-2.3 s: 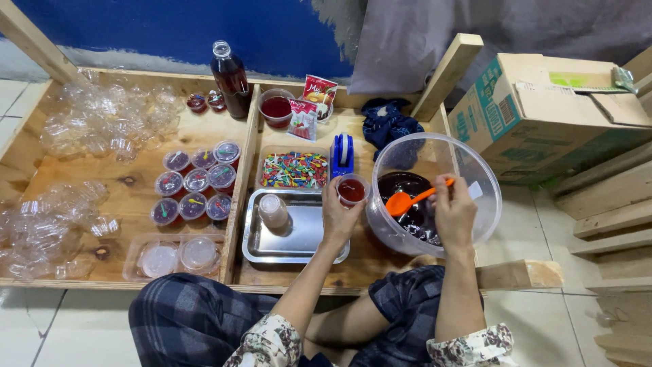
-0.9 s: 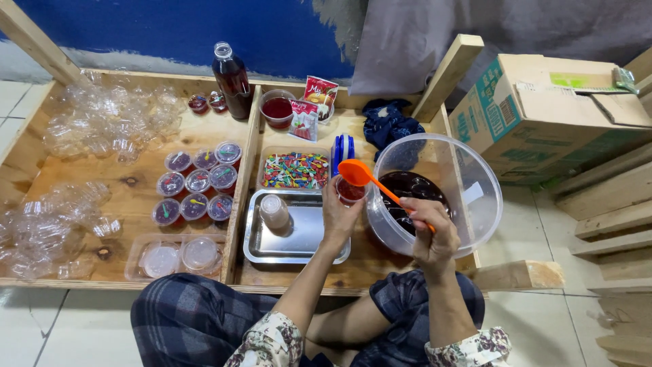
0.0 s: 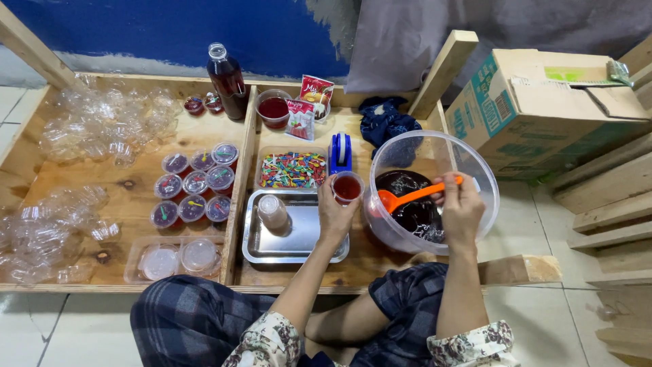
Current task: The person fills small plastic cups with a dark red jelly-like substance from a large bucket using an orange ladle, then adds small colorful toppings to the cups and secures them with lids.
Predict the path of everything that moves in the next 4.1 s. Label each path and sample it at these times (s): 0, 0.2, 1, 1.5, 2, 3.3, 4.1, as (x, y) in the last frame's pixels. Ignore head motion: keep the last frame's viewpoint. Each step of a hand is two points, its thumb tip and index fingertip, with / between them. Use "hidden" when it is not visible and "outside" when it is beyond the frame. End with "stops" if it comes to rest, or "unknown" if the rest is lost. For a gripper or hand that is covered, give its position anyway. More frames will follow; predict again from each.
orange plastic ladle: (416, 195) (428, 186) (377, 189) (343, 194) (326, 224) (343, 250) (343, 250)
small clear cup of red jelly: (346, 188) (348, 190) (332, 196) (307, 207) (290, 222) (278, 232) (275, 252)
left hand: (364, 199)/(335, 174) (364, 200)/(335, 175) (362, 200)/(332, 177) (335, 212)/(309, 192) (317, 225)/(292, 211) (313, 238)/(299, 222) (221, 238)/(216, 239)
right hand: (450, 174)/(442, 178) (503, 179)/(487, 177) (408, 214)/(404, 210) (353, 224)/(352, 219) (326, 235)/(322, 231) (324, 263)/(319, 250) (234, 263)/(233, 254)

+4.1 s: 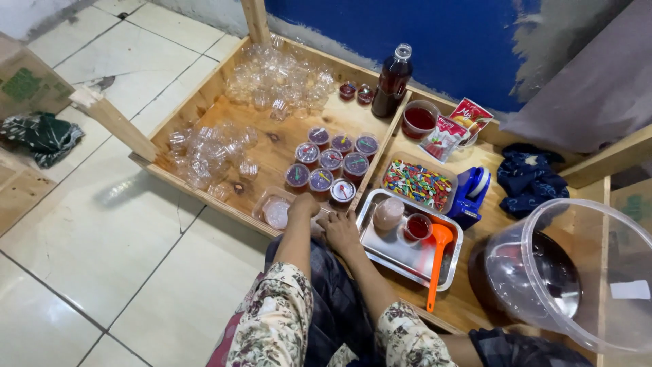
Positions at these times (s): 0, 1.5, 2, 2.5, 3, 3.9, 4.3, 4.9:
small clear cup of red jelly: (417, 227) (417, 227) (417, 227) (447, 236) (448, 227) (447, 229) (446, 231) (487, 240)
round clear plastic lid: hidden hidden (403, 225) (458, 238) (435, 228) (432, 230) (429, 231) (458, 236)
left hand: (317, 205)/(310, 204) (319, 201)/(318, 202) (390, 221)/(388, 218) (426, 249)/(421, 233) (425, 249)/(419, 224) (424, 252)/(419, 226) (426, 256)/(420, 229) (442, 231)/(424, 233)
right hand: (320, 232)/(321, 224) (326, 227)/(336, 204) (412, 232)/(429, 209) (455, 233)/(457, 230) (432, 244)/(435, 241) (416, 239)/(427, 217) (416, 242)/(422, 216) (441, 251)/(445, 215)

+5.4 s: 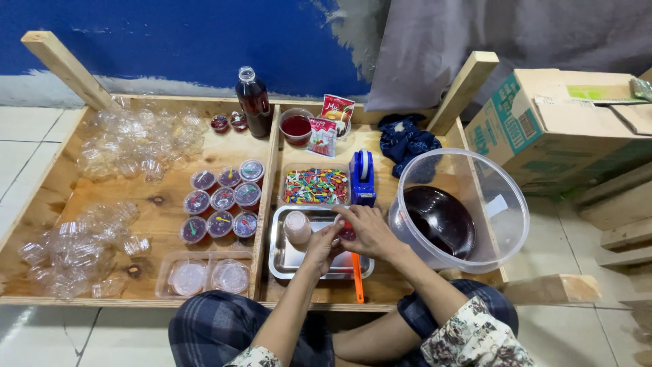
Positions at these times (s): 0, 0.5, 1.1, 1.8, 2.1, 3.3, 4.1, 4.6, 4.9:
small clear cup of red jelly: (345, 228) (343, 225) (335, 225) (337, 223) (330, 220) (336, 223) stops
round clear plastic lid: (345, 225) (343, 219) (337, 217) (337, 216) (332, 214) (338, 217) stops
left hand: (345, 221)/(345, 224) (339, 211)/(341, 217) (328, 198)/(332, 220) (332, 199)/(333, 221) (326, 207)/(333, 225) (327, 206)/(337, 225) (331, 203)/(337, 224) (336, 208)/(337, 228) (338, 212)/(336, 228)
right hand: (342, 244)/(334, 208) (346, 192)/(342, 209) (333, 197)/(332, 222) (328, 194)/(325, 214) (343, 193)/(334, 209) (336, 191)/(333, 212) (331, 193)/(333, 213) (345, 191)/(340, 212) (338, 193)/(344, 211)

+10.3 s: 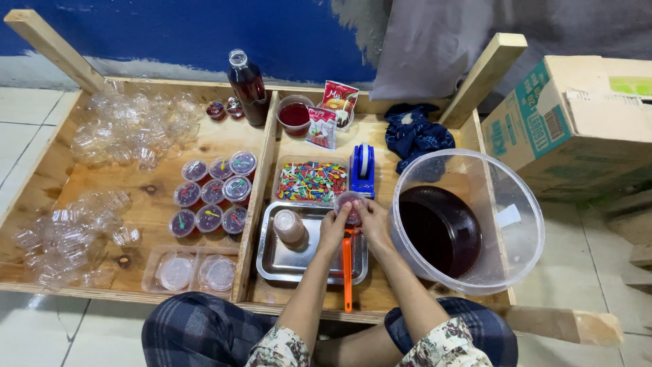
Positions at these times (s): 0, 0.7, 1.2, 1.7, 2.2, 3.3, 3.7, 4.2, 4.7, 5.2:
small clear cup of red jelly: (350, 210) (355, 195) (358, 191) (359, 194) (362, 198) (284, 203) (263, 191) (269, 192) (267, 194) (265, 187)
round clear plastic lid: (350, 208) (355, 193) (358, 189) (359, 192) (362, 196) (284, 201) (263, 190) (268, 190) (266, 192) (264, 185)
tiny green plastic spoon: hidden hidden hidden (329, 173) (356, 194) (281, 203) (261, 190) (267, 190) (265, 192) (262, 185)
empty small clear plastic cup: (286, 222) (286, 222) (286, 222) (286, 222) (286, 222) (286, 222) (286, 222) (286, 222) (286, 222) (292, 202)
left hand: (353, 201)/(350, 215) (329, 188)/(327, 187) (330, 185)/(329, 188) (334, 174)/(332, 177) (356, 194)/(354, 193) (274, 201)/(271, 197) (256, 195)/(255, 191) (264, 201)/(263, 194) (263, 204)/(264, 198) (261, 198)/(252, 185)
right hand: (355, 200)/(354, 200) (367, 191)/(362, 194) (368, 187)/(363, 190) (368, 190)/(363, 194) (371, 194)/(367, 197) (301, 198)/(297, 194) (280, 200)/(284, 176) (278, 203)/(284, 178) (276, 206)/(279, 184) (309, 194)/(307, 179)

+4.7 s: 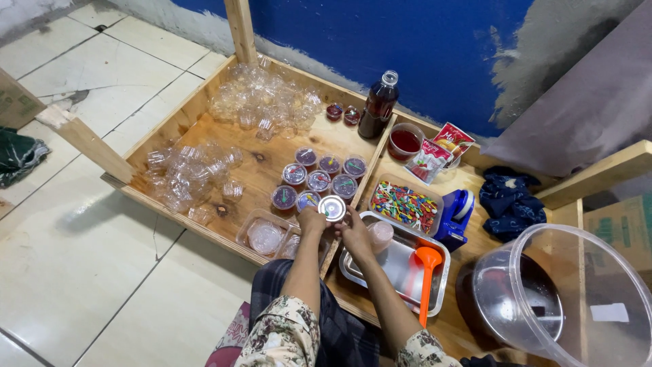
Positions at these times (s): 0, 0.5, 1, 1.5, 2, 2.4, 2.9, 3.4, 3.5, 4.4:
orange plastic ladle: (427, 279) (427, 279) (427, 279) (427, 279) (427, 279) (427, 279) (444, 261) (623, 257) (624, 257) hidden
empty small clear plastic cup: (380, 233) (378, 234) (385, 229) (388, 228) (399, 231) (426, 238) (435, 238) (435, 237) (437, 237) (445, 238)
left hand: (319, 217)/(321, 210) (326, 212)/(323, 197) (364, 231)/(368, 217) (368, 239)/(366, 228) (396, 246)/(383, 210) (427, 253)/(411, 215) (426, 258)/(412, 217) (420, 256)/(406, 218) (421, 256)/(408, 217) (416, 253)/(407, 219)
right hand: (337, 226)/(346, 206) (374, 226)/(377, 211) (377, 235)/(388, 212) (381, 228)/(393, 209) (413, 219)/(418, 211) (438, 239)/(430, 234) (428, 282)/(435, 275) (578, 299)/(593, 281) (589, 302)/(596, 287) (541, 261)/(529, 262)

